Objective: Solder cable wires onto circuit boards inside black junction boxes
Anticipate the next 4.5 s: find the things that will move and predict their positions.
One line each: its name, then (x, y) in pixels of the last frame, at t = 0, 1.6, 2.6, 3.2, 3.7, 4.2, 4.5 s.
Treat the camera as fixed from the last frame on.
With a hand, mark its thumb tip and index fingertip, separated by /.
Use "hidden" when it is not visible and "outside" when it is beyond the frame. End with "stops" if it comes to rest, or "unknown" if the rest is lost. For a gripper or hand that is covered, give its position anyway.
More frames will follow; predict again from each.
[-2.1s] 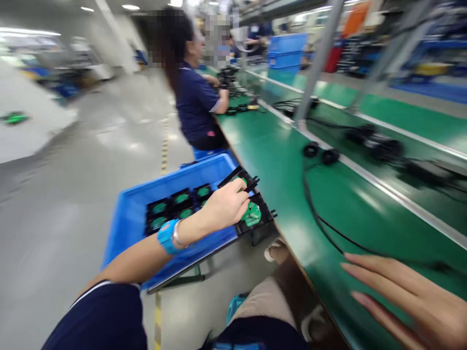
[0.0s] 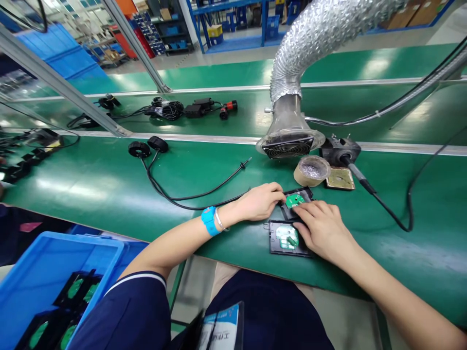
black cable with round cap: (179, 204) (166, 197) (198, 197) (196, 200) (198, 200) stops
soldering iron with black and grey handle: (363, 181) hidden (342, 228) (339, 226) (338, 228) stops
left hand: (277, 198)/(284, 200) (256, 208)/(265, 206) (301, 204)/(294, 208) (304, 210)/(291, 218) (307, 216)/(293, 223) (305, 237)/(290, 238) (291, 223)/(292, 223)

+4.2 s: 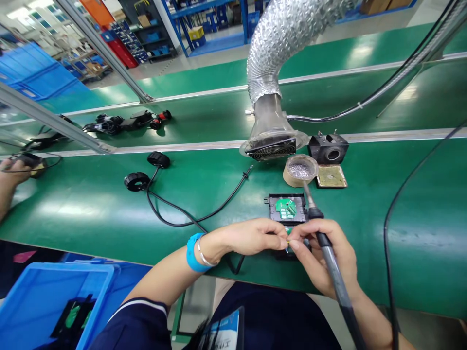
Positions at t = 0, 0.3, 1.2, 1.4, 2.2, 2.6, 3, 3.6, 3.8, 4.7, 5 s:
black cable with round cap: (188, 216) (189, 216) (189, 207) (192, 206) (197, 204) stops
soldering iron with black and grey handle: (325, 245) (323, 245) (377, 229) (357, 227) (326, 233) (320, 230) (319, 228) (319, 225) (319, 225) (319, 232) (325, 235)
left hand: (294, 246)/(281, 248) (280, 232)/(282, 231) (277, 208)/(278, 211) (275, 207)/(274, 213) stops
right hand: (295, 243)/(303, 232) (293, 238)/(303, 233) (346, 215)/(349, 189) (336, 224)/(332, 202) (307, 229)/(300, 213) (303, 221)/(296, 212) (302, 220)/(295, 210) (304, 219)/(297, 208) (304, 219)/(297, 208) (303, 221)/(297, 213) (310, 225)/(302, 215)

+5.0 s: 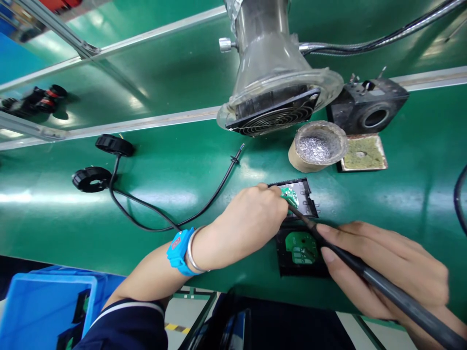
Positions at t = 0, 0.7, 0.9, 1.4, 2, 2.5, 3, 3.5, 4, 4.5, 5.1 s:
soldering iron with black and grey handle: (367, 272) (336, 236) (336, 237) (390, 275) (367, 263) (366, 262) (373, 278) (363, 268) (375, 279) (348, 240) (345, 244)
right hand: (335, 244)/(325, 232) (311, 222)/(303, 208) (310, 220)/(305, 205) (349, 250)/(337, 227) (331, 241)/(317, 226) (332, 242)/(318, 226) (335, 248)/(318, 236) (327, 243)/(314, 231) (338, 251)/(322, 239) (316, 229)/(313, 212) (315, 228)/(314, 211)

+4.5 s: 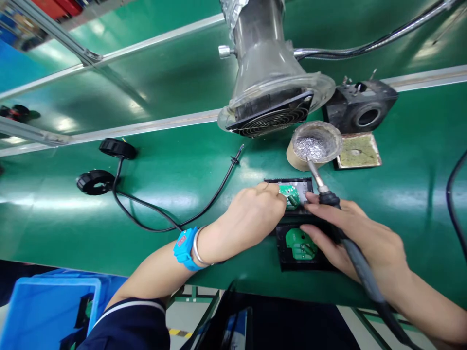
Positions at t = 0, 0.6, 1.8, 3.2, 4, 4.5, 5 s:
black cable with round cap: (167, 217) (172, 218) (173, 215) (176, 216) (178, 212) (176, 214) (169, 224)
soldering iron with black and grey handle: (344, 233) (343, 237) (376, 245) (388, 230) (378, 222) (399, 233) (369, 237)
left hand: (273, 205)/(272, 209) (281, 208)/(280, 210) stops
right hand: (314, 224)/(311, 208) (313, 223)/(312, 207) (344, 238)/(329, 226) (355, 223)/(336, 233) (349, 213)/(331, 232) (363, 222)/(344, 241) unknown

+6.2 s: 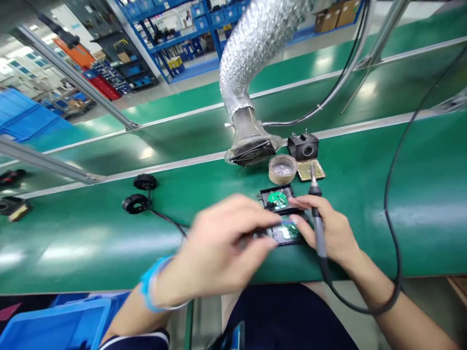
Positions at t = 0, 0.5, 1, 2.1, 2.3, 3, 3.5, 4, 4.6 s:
black junction box with green circuit board: (285, 231) (288, 226) (288, 226) (288, 226) (288, 226) (286, 222) (289, 223) (287, 222) (291, 225)
black cable with round cap: (185, 245) (203, 252) (212, 260) (208, 258) (217, 262) (208, 255) (213, 256) (208, 254) (205, 254)
soldering iron with black and grey handle: (318, 222) (339, 236) (333, 242) (324, 238) (328, 231) (305, 229) (314, 229) (304, 228) (328, 231)
right hand: (297, 219)/(298, 201) (304, 236)/(315, 213) (295, 238)/(314, 219) (298, 237)/(301, 226) (303, 228)/(306, 216) (293, 226)/(289, 220) (303, 226)/(293, 217) (293, 227)/(290, 219) (313, 229)/(304, 210)

